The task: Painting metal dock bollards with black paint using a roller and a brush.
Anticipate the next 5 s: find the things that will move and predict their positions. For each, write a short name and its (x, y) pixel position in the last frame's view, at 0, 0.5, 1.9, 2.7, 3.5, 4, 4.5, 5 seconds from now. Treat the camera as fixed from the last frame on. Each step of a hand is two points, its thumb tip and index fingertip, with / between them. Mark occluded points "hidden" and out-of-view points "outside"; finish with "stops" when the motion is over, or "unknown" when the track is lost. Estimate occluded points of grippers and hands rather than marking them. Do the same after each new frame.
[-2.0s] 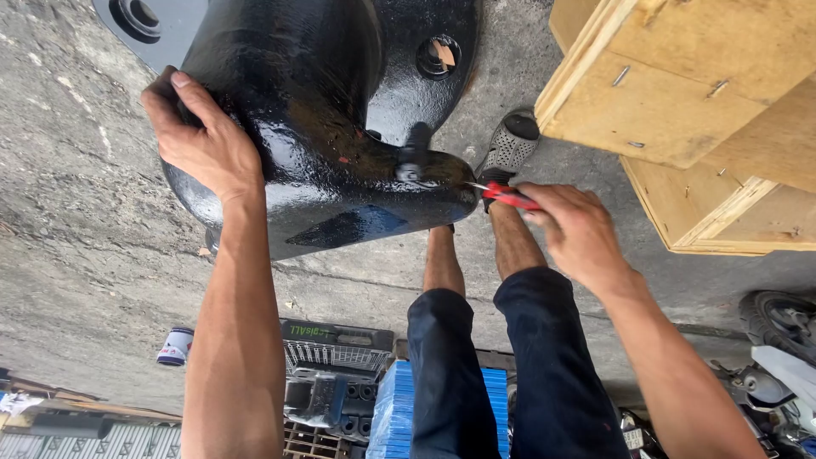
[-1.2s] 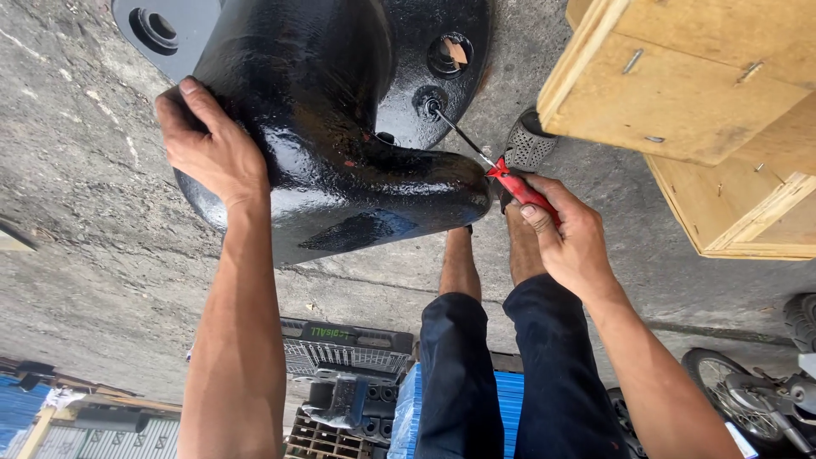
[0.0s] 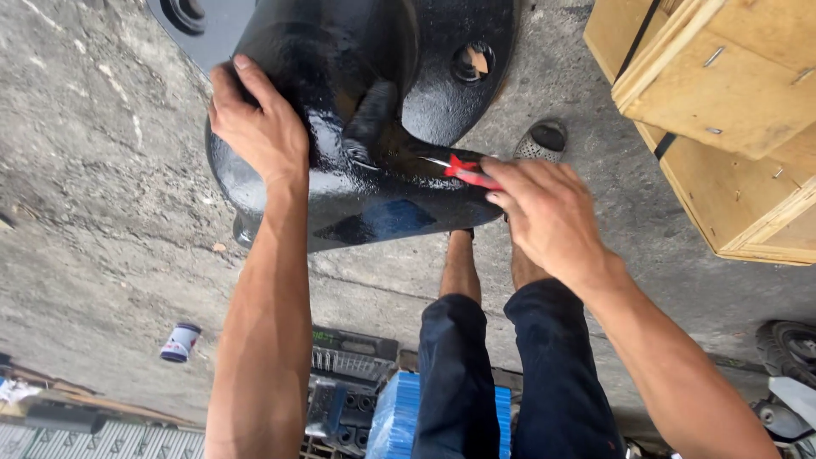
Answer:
paint roller with red handle: (455, 167) (472, 205) (552, 199) (539, 341) (481, 285) outside outside outside
left hand: (240, 56)/(242, 68) (236, 55)/(244, 72) (239, 45)/(243, 59) (271, 90)/(264, 75) (206, 153)/(191, 145) (208, 155)/(173, 144) (203, 161)/(168, 148) (202, 161)/(164, 148)
right hand: (495, 198)/(487, 166) (507, 238)/(504, 206) (591, 236)/(578, 207) (539, 385)/(529, 359) (489, 335)/(492, 301) outside outside outside

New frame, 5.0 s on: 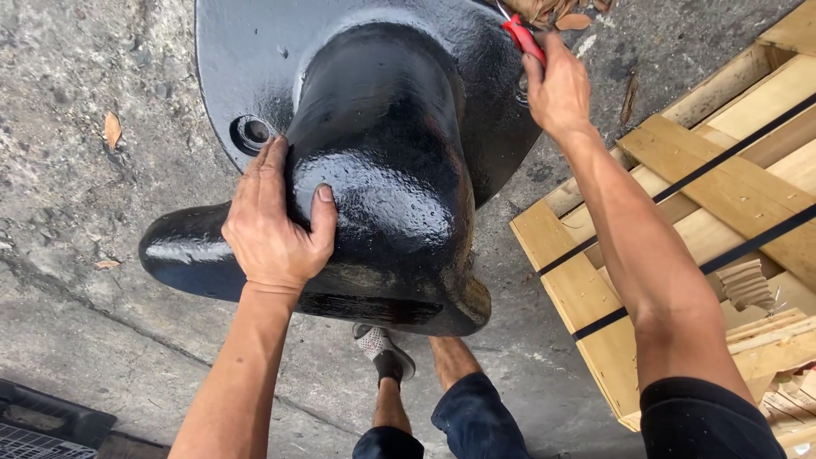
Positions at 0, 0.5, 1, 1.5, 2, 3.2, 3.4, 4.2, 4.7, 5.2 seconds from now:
paint roller with red handle: (513, 24) outside (529, 35) (453, 14) (487, 17) outside outside outside outside outside
left hand: (323, 183)/(277, 135) (324, 182)/(278, 130) (322, 181)/(274, 128) (320, 184)/(267, 128) (323, 183)/(266, 128) (135, 315)/(128, 287) (90, 407)/(110, 388) outside outside outside
right hand: (529, 53)/(537, 40) (523, 34)/(525, 22) (535, 72)/(543, 60) (474, 46)/(484, 19) (507, 52)/(514, 28) outside outside outside (31, 160)/(62, 147) (236, 62)/(282, 48)

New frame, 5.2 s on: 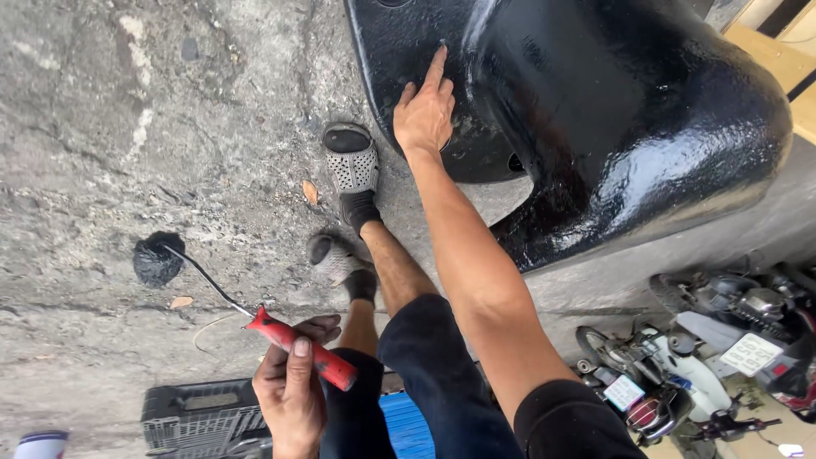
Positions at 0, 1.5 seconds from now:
paint roller with red handle: (260, 321) (274, 107)
left hand: (302, 342)/(317, 332) (298, 166)/(304, 165)

